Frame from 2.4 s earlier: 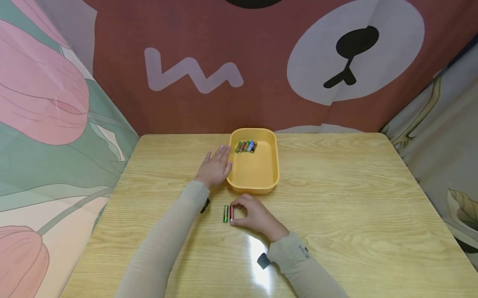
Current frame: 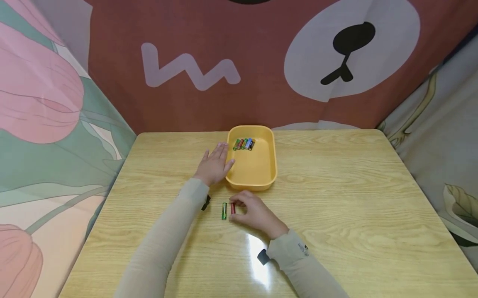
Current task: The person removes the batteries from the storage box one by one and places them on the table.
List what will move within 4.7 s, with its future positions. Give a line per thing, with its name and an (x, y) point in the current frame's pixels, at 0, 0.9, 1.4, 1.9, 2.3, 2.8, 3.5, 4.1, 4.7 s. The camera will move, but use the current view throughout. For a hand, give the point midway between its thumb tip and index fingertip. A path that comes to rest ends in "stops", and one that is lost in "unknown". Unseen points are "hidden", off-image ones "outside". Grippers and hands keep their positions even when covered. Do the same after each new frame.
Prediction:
right hand: (231, 210) (238, 195) (243, 175) (243, 160) (246, 148) (246, 138) (250, 132) (253, 133) (255, 140)

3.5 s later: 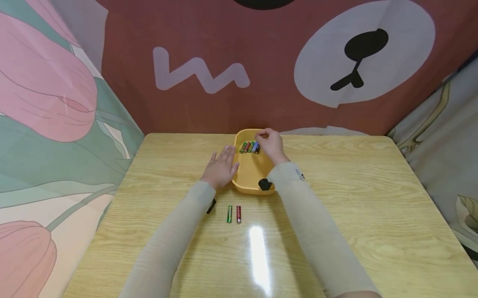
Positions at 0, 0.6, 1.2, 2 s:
right hand: (258, 135) (261, 136) (262, 143) (262, 147)

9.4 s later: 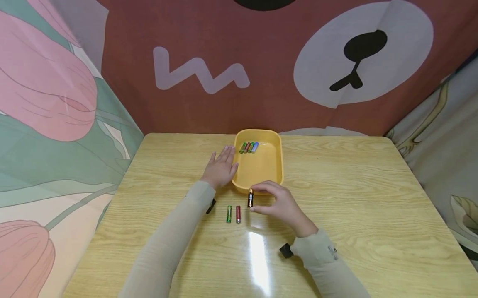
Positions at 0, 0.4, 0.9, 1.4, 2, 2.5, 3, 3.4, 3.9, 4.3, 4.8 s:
black battery with orange top: (250, 198) (249, 204) (248, 209) (249, 210) (247, 212) stops
right hand: (252, 200) (251, 206) (250, 210) stops

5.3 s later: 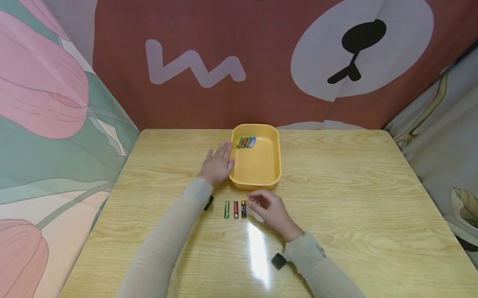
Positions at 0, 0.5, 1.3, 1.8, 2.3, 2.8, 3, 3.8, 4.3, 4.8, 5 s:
right hand: (250, 200) (255, 191) (255, 157) (255, 139) (252, 128) (250, 128) (253, 128) (258, 135) (257, 139) (255, 142) (255, 143)

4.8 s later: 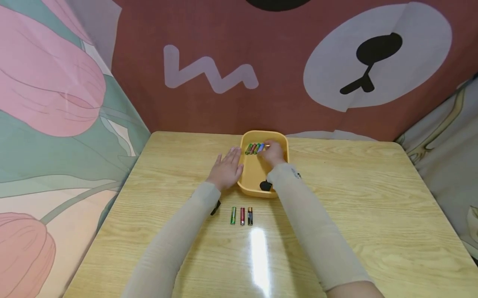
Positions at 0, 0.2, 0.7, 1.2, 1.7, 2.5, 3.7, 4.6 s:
blue and white battery: (261, 148) (261, 148) (262, 147) (262, 147) (261, 146) (259, 144) (255, 139) (256, 144)
right hand: (264, 148) (264, 149) (263, 150) (263, 150) (262, 149) (261, 145) (256, 140) (257, 145)

